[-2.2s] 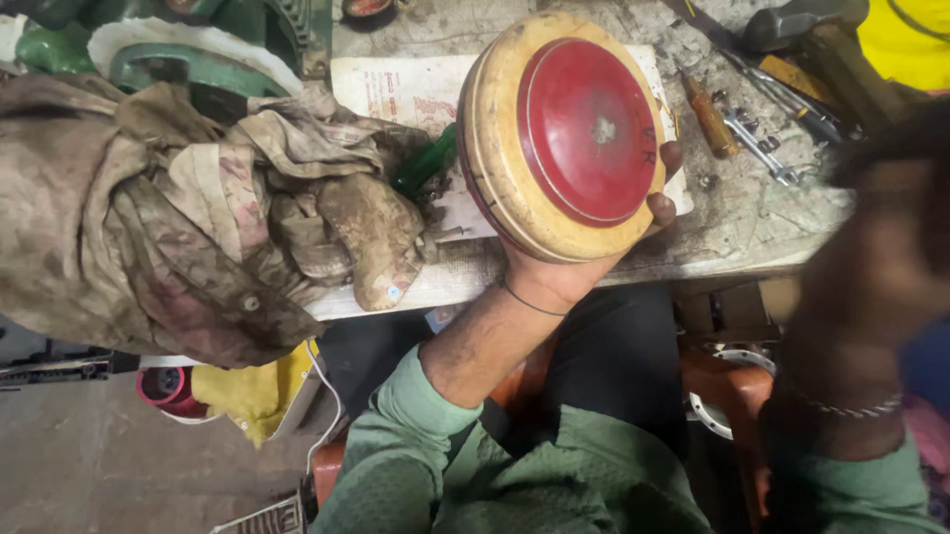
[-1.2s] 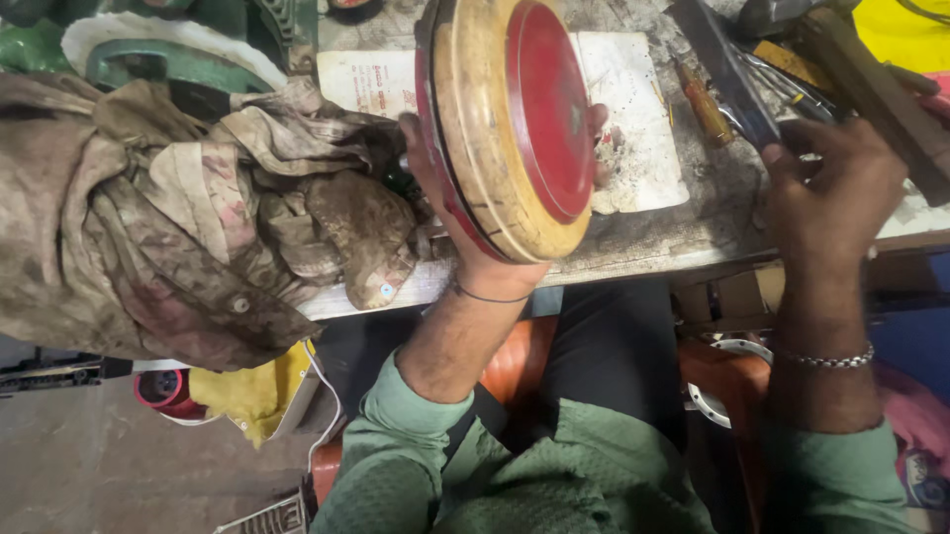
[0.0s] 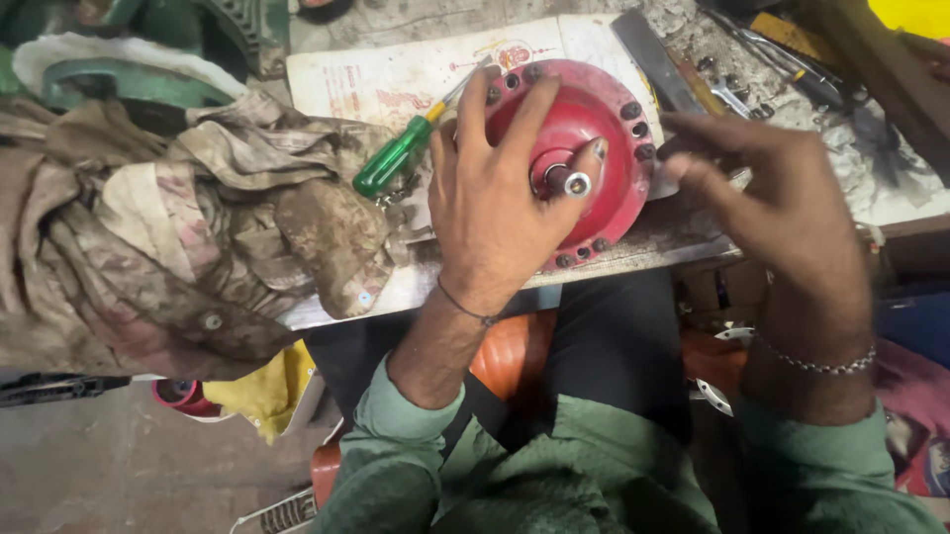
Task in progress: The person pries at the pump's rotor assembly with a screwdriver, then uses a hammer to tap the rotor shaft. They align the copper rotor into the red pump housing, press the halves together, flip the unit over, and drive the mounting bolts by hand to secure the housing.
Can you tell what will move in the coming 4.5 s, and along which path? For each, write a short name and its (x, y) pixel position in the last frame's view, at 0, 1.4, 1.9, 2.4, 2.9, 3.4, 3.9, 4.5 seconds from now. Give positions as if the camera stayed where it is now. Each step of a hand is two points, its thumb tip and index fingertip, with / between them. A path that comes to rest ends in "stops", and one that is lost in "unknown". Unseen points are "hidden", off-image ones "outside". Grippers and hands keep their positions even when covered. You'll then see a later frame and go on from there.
left hand: (587, 160)/(552, 77) (605, 213)/(554, 89) (601, 204)/(544, 94) (594, 199)/(541, 93) (595, 199)/(540, 95) (584, 168)/(544, 93) stops
right hand: (674, 176)/(679, 126) (624, 209)/(627, 143) (766, 118)/(763, 100) (793, 101)/(792, 96) (784, 91)/(784, 91) (601, 264)/(603, 243) (600, 274)/(608, 247) (605, 270)/(581, 246)

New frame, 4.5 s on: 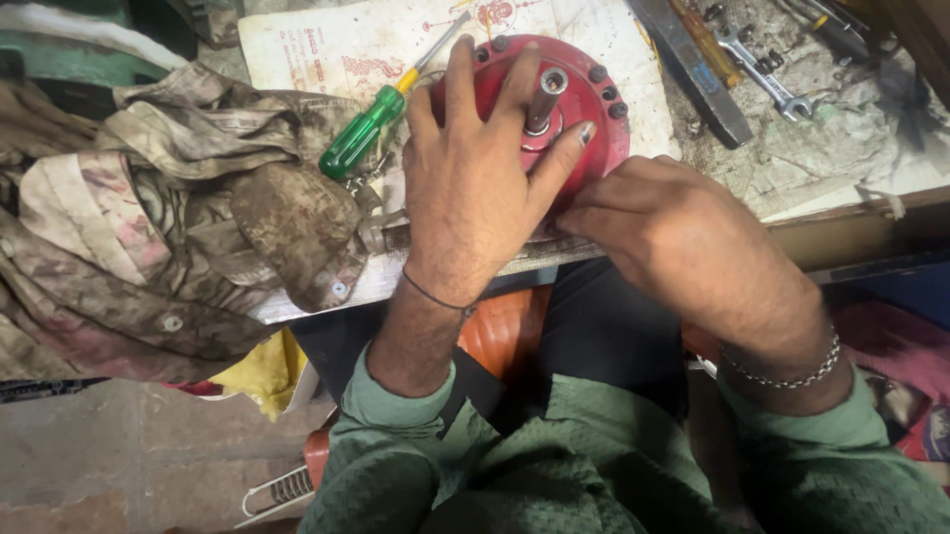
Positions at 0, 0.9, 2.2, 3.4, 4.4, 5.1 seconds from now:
amber-handled screwdriver: (708, 46) (705, 41) (654, 143) (603, 181) (592, 186) (586, 189)
left hand: (575, 142)/(526, 57) (576, 139)/(529, 54) (578, 146)/(529, 57) (563, 156)/(526, 54) stops
right hand: (599, 248)/(573, 224) (719, 80)/(748, 68) (624, 185)/(668, 72) (580, 224)/(573, 125) (571, 220)/(562, 126) (581, 212)/(557, 123)

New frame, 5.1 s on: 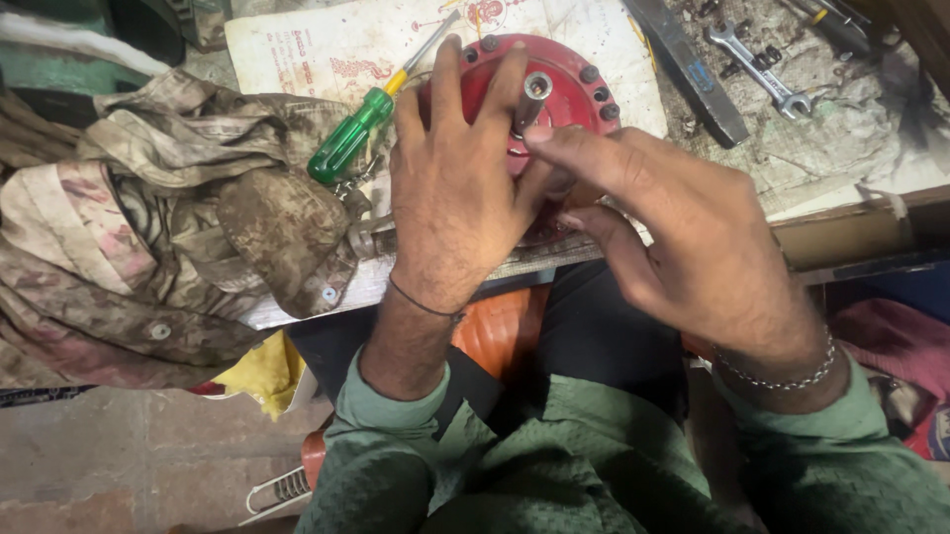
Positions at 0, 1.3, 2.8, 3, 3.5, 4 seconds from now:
red and cream pump housing: (520, 139) (542, 125) (547, 113) (548, 111) (549, 113) (554, 116)
amber-handled screwdriver: (576, 193) (762, 36) (798, 81) (753, 93) (718, 110) (670, 138)
left hand: (554, 163)/(516, 54) (602, 221)/(533, 72) (601, 218)/(544, 57) (590, 203)/(545, 50) (586, 206)/(542, 53) (565, 239)/(535, 53)
right hand: (573, 215)/(544, 126) (736, 71)/(751, 44) (731, 124)/outside (710, 125)/outside (672, 143)/(746, 66) (643, 172)/(678, 72)

